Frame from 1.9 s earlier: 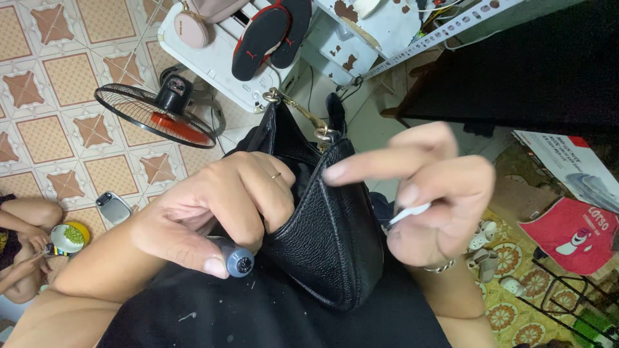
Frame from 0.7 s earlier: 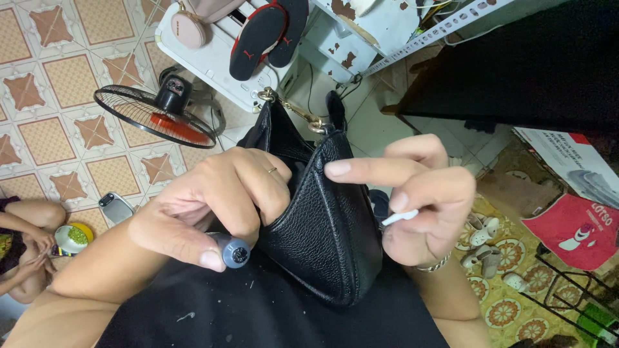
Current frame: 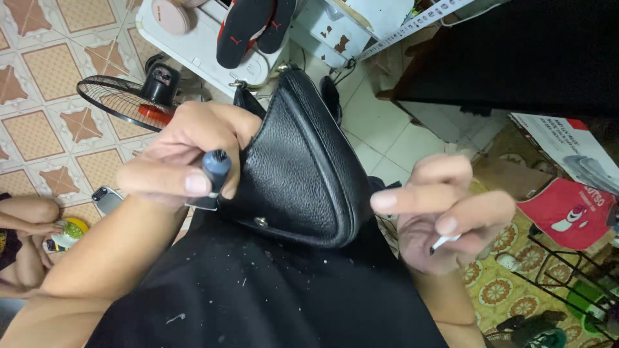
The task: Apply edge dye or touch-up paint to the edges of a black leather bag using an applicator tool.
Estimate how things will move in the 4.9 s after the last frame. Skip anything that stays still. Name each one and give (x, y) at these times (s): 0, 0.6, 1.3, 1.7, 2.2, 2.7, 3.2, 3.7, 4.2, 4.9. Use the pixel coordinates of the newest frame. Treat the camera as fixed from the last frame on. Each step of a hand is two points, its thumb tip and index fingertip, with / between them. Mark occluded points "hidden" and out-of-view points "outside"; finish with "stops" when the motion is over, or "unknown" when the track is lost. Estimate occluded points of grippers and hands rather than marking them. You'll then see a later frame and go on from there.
tube of black dye: (211, 178) (217, 169) (219, 165) (219, 166) (229, 173) stops
small white applicator: (444, 242) (414, 241) (406, 244) (409, 257) (446, 247) (378, 198) (373, 194) (394, 246) (388, 239) (390, 239)
left hand: (197, 200)/(224, 194) (206, 188)/(232, 182) (208, 182)/(233, 181) (209, 180)/(233, 178) (222, 194)/(240, 188) stops
right hand: (461, 231)/(448, 208) (424, 242)/(411, 218) (411, 250)/(404, 223) (420, 263)/(409, 232) (453, 246)/(435, 221) (384, 198)/(389, 181) (372, 194)/(385, 178) (417, 262)/(414, 225) (405, 255)/(401, 220) (408, 258)/(404, 223)

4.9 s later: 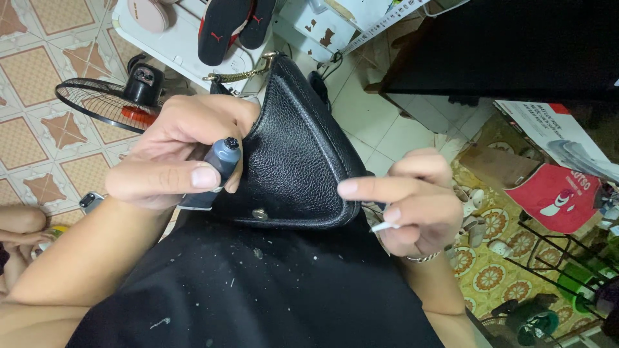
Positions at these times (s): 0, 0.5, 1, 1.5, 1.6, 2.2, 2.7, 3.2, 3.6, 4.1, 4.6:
black leather handbag with gold chain: (288, 157) (294, 159) (285, 137) (271, 123) (281, 125) (357, 160) (359, 185) (335, 184) (355, 180) (369, 169) (365, 177)
tube of black dye: (215, 171) (220, 172) (213, 145) (204, 135) (224, 152) (333, 235) (319, 208) (292, 98) (255, 131) (254, 156) (265, 161)
small white applicator: (383, 226) (402, 204) (465, 144) (444, 156) (450, 160) (536, 185) (429, 200) (420, 222) (446, 249) (359, 266) (399, 251)
left hand: (205, 195)/(227, 185) (209, 198)/(230, 188) (210, 145)/(226, 158) (201, 128)/(222, 143) (220, 148)/(238, 156) (326, 262)/(333, 229) (318, 234)/(333, 215) (292, 85)/(297, 121) (242, 123)/(260, 156) (236, 155)/(253, 184) (240, 161)/(258, 188)
right hand: (402, 244)/(396, 210) (404, 212)/(405, 186) (478, 155)/(456, 144) (462, 157)/(441, 150) (467, 160)/(445, 153) (563, 183)/(537, 159) (436, 185)/(435, 186) (435, 227)/(421, 208) (460, 262)/(440, 233) (357, 255)/(382, 264) (408, 245)/(402, 238)

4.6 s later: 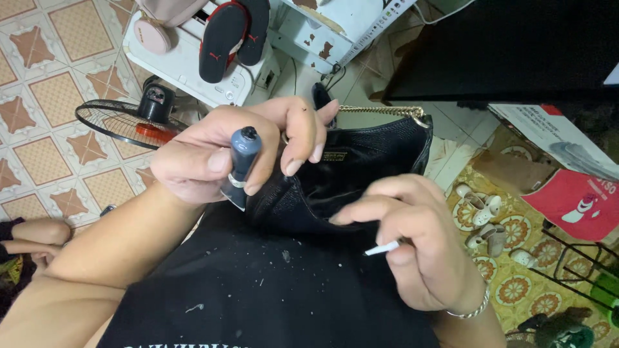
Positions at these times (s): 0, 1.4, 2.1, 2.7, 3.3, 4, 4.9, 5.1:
black leather handbag with gold chain: (339, 176) (328, 199) (320, 199) (430, 148) (484, 183) (484, 189) (473, 182) (473, 183)
tube of black dye: (241, 164) (271, 186) (274, 183) (370, 236) (416, 292) (410, 287) (394, 278) (390, 285)
small white applicator: (382, 248) (391, 255) (407, 244) (524, 271) (498, 228) (467, 233) (445, 272) (461, 253)
left hand: (211, 165)/(240, 191) (248, 199)/(266, 207) (253, 200)/(276, 204) (382, 264)/(350, 244) (429, 324)/(388, 290) (413, 310)/(378, 286) (408, 308)/(367, 281) (403, 311)/(364, 283)
right hand: (388, 241)/(387, 236) (417, 267)/(403, 222) (435, 242)/(402, 221) (550, 281)/(536, 252) (513, 236)/(502, 219) (478, 232)/(473, 228) (466, 274)/(445, 262) (481, 257)/(462, 251)

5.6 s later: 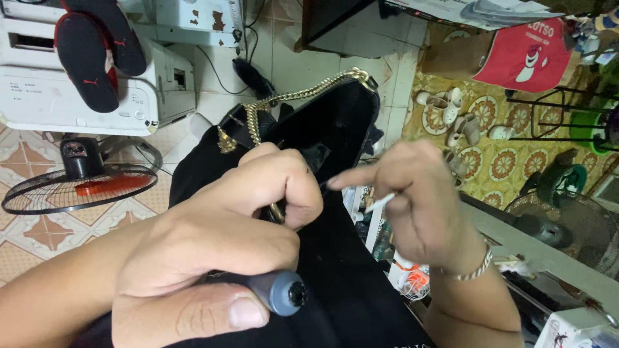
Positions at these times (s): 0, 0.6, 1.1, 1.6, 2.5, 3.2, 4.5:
black leather handbag with gold chain: (317, 135) (324, 132) (320, 139) (326, 135) (288, 145) (290, 140) (294, 135)
tube of black dye: (269, 291) (279, 311) (278, 302) (270, 311) (272, 235) (272, 228) (273, 224)
small white applicator: (380, 203) (372, 199) (356, 236) (361, 188) (397, 271) (409, 260) (414, 261)
left hand: (246, 325)/(252, 296) (248, 323)/(261, 306) (254, 325)/(254, 298) (239, 336)/(250, 304) (266, 269)/(264, 244) (271, 257)/(263, 245) (281, 236)/(275, 240)
right hand: (392, 197)/(383, 190) (385, 195)/(373, 193) (371, 223)/(360, 220) (369, 186)/(364, 182) (419, 274)/(388, 240) (433, 260)/(397, 233) (442, 265)/(402, 239)

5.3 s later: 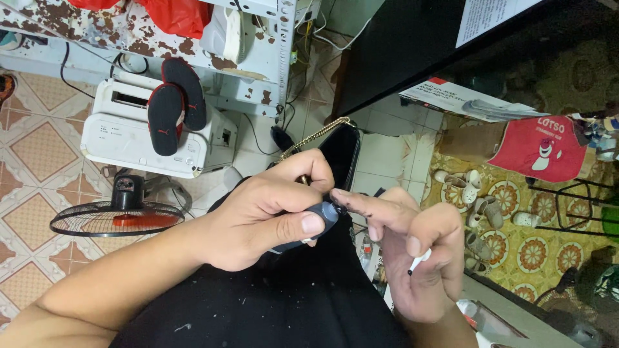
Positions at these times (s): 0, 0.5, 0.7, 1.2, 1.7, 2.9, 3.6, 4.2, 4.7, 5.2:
black leather handbag with gold chain: (334, 157) (333, 156) (334, 157) (307, 137) (317, 168) (303, 185) (262, 201) (265, 200) (274, 201) (275, 201)
tube of black dye: (309, 222) (309, 221) (310, 231) (344, 266) (217, 100) (179, 152) (197, 106) (202, 107) (217, 104) (222, 107)
small white applicator: (419, 261) (447, 246) (459, 216) (377, 183) (369, 219) (448, 176) (363, 203) (373, 198) (377, 218) (371, 216)
left hand: (316, 229)/(308, 242) (315, 226)/(306, 241) (311, 241)/(304, 247) (345, 286)/(340, 262) (210, 98)/(237, 103) (237, 130)/(201, 139) (253, 110)/(215, 113) (256, 114)/(221, 116) (264, 111)/(241, 109) (268, 115)/(243, 111)
right hand: (434, 255)/(412, 243) (465, 234)/(432, 245) (471, 201)/(438, 211) (397, 188)/(385, 171) (372, 218)/(370, 199) (451, 176)/(441, 157) (369, 209)/(366, 187) (368, 202)/(366, 184) (386, 200)/(371, 193) (390, 204)/(372, 191)

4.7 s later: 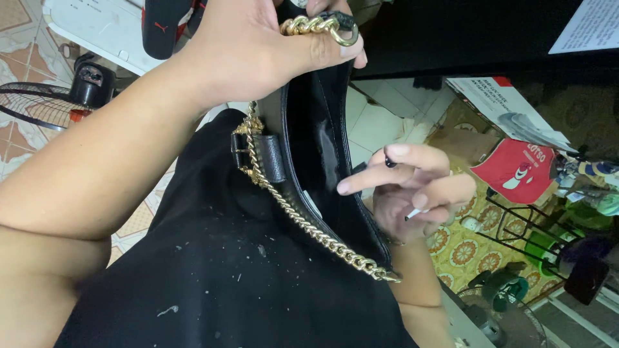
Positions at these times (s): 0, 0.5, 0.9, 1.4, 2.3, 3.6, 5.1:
black leather handbag with gold chain: (314, 159) (316, 159) (316, 162) (314, 165) (313, 167) (332, 174) (295, 158)
tube of black dye: (295, 5) (298, 12) (299, 17) (301, 21) (303, 22) (322, 27) (102, 32)
small white applicator: (415, 213) (415, 210) (445, 214) (406, 195) (409, 184) (431, 231) (529, 262)
left hand: (351, 45)/(322, 28) (353, 53)/(325, 32) (349, 56)/(320, 34) (349, 59)/(323, 36) (350, 66)/(326, 44) (373, 94)/(332, 53) (231, 11)/(164, 20)
right hand: (438, 201)/(413, 184) (448, 207)/(422, 185) (467, 211)/(432, 190) (423, 196)/(411, 177) (439, 194)/(412, 176) (461, 223)/(433, 207) (538, 252)/(508, 244)

